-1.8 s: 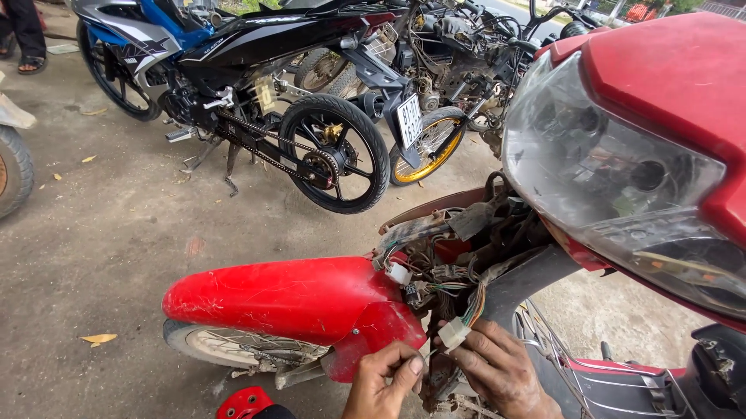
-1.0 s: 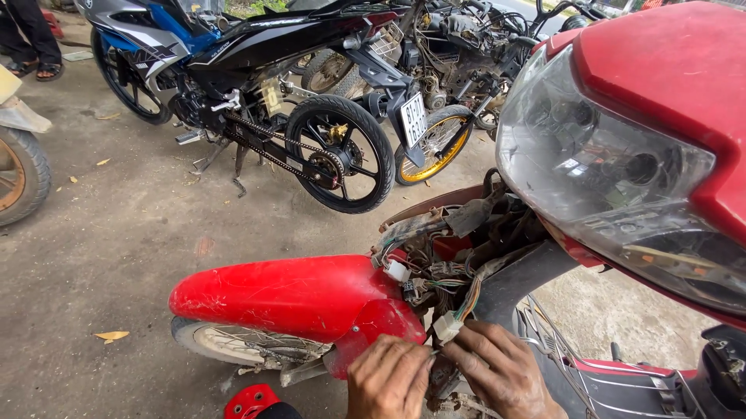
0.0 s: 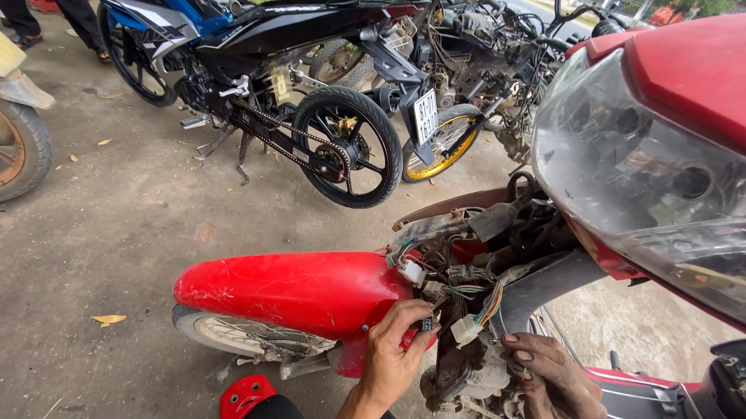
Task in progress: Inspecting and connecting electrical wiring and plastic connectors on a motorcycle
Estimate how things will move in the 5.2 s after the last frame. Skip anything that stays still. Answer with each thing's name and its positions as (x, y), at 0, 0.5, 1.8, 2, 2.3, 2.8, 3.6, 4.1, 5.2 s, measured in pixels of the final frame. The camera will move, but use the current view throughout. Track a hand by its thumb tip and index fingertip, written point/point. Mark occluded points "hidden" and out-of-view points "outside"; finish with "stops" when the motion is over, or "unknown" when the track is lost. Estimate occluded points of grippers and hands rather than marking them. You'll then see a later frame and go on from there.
small black connector: (428, 324) (429, 326) (412, 308) (419, 297) (418, 293) (417, 291) (421, 292) (421, 302) (420, 304)
left hand: (435, 330)/(429, 313) (435, 332)/(431, 315) (408, 304)/(416, 303) (412, 297)/(418, 293) (431, 308)/(421, 277) (425, 308)/(424, 278) (423, 303)/(425, 275) (426, 307)/(420, 294) (426, 308)/(422, 304)
right hand: (528, 368)/(518, 358) (519, 367)/(508, 356) (435, 338)/(434, 314) (443, 331)/(439, 304) (462, 320)/(445, 294) (456, 315)/(444, 297) (444, 325)/(448, 306) (437, 325)/(451, 310) (447, 333)/(455, 318)

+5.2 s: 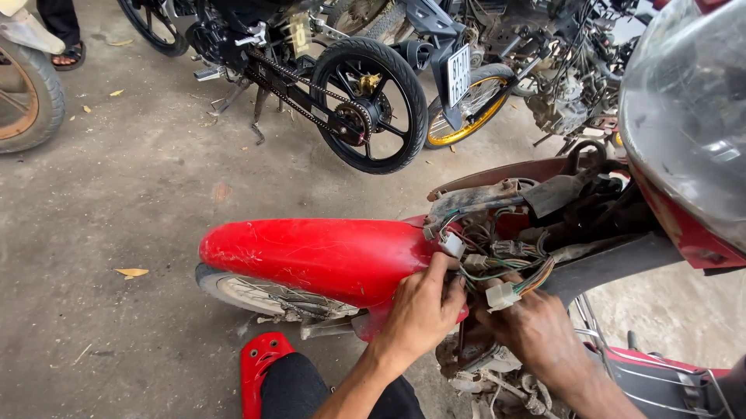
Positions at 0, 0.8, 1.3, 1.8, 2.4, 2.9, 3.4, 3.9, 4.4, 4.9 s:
left hand: (460, 280)/(456, 275) (459, 273)/(461, 257) (469, 285)/(467, 263) (458, 287)/(453, 264) (448, 289)/(444, 264) (451, 286)/(462, 268) (460, 306)/(464, 296) (457, 304)/(460, 296) (458, 303)/(460, 295) (453, 306)/(456, 309)
right hand: (479, 306)/(488, 291) (469, 299)/(486, 300) (484, 321)/(487, 316) unknown

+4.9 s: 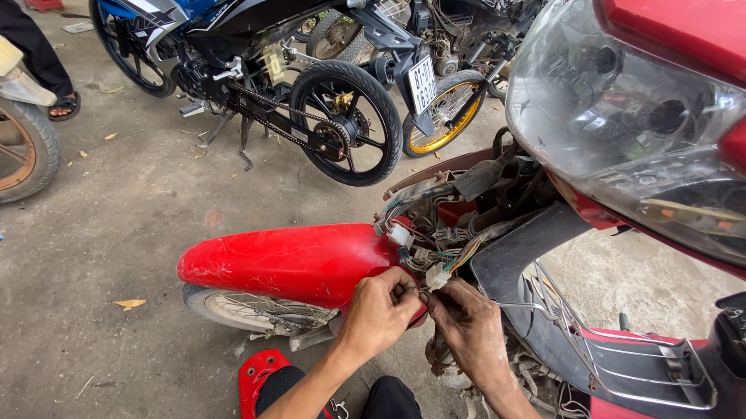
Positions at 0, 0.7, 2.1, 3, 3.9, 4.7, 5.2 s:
white plastic connector with colored wires: (437, 276) (437, 276) (437, 276) (432, 272) (421, 258) stops
left hand: (412, 297)/(415, 300) (412, 299)/(403, 304) (419, 299)/(420, 294) (422, 267)/(409, 249) (423, 275)/(416, 250) (417, 270)/(414, 252) (416, 272)/(408, 266)
right hand: (428, 298)/(429, 295) (434, 301)/(435, 298) (437, 301)/(435, 292) (460, 288)/(427, 259) (420, 253)/(419, 250) (458, 268)/(424, 244) (454, 270)/(419, 249)

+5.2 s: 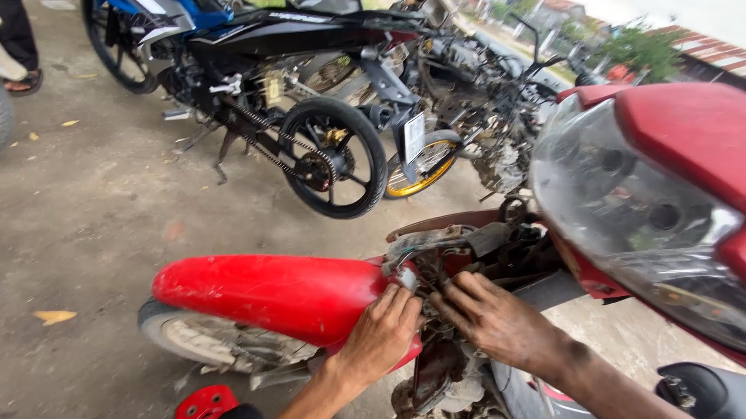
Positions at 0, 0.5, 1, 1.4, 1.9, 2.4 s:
white plastic connector with colored wires: (428, 307) (433, 302) (437, 305) (430, 304) (433, 301) (449, 290)
left hand: (422, 315)/(416, 308) (419, 310)/(420, 300) (422, 304)/(423, 302) (426, 317)/(424, 296) (428, 316)/(431, 287) (447, 297)/(453, 276)
right hand: (460, 317)/(431, 293) (470, 314)/(446, 291) (464, 317)/(443, 294) (465, 318)/(436, 289) (492, 352)/(490, 316) outside

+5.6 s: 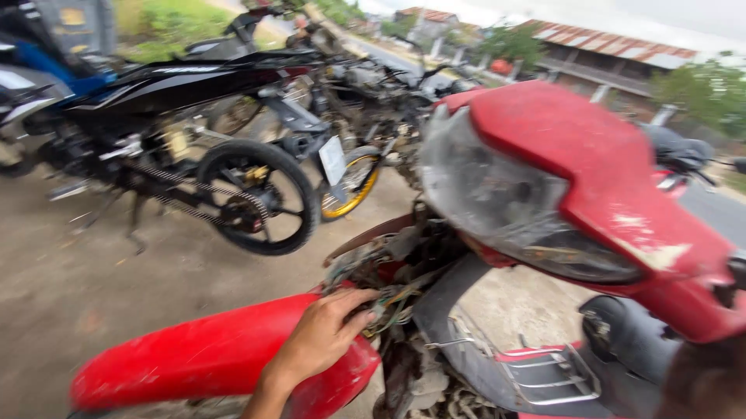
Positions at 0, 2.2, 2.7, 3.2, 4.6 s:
left hand: (373, 313)/(379, 293) (384, 324)/(380, 307) (381, 330)/(357, 308) (377, 310)/(349, 299) (398, 346)/(397, 342)

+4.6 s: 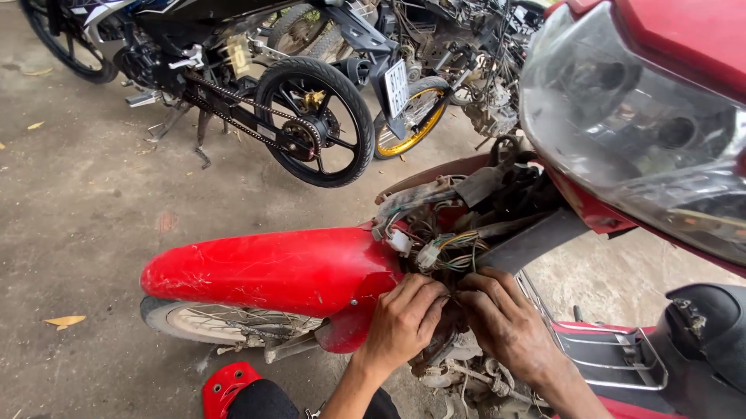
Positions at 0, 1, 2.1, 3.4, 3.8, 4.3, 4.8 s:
short thin jumper wire: (450, 297) hidden hidden (440, 290) (417, 279) hidden hidden
left hand: (444, 295)/(443, 291) (449, 304)/(458, 293) (450, 304)/(460, 299) (426, 289)/(430, 276) (406, 287)/(399, 280) (403, 290)/(412, 275) (407, 296)/(407, 296)
right hand: (464, 305)/(458, 293) (515, 277)/(518, 272) (511, 273)/(513, 269) (458, 316)/(453, 307) (439, 304)/(436, 294) (428, 294)/(421, 279) (427, 295)/(425, 283)

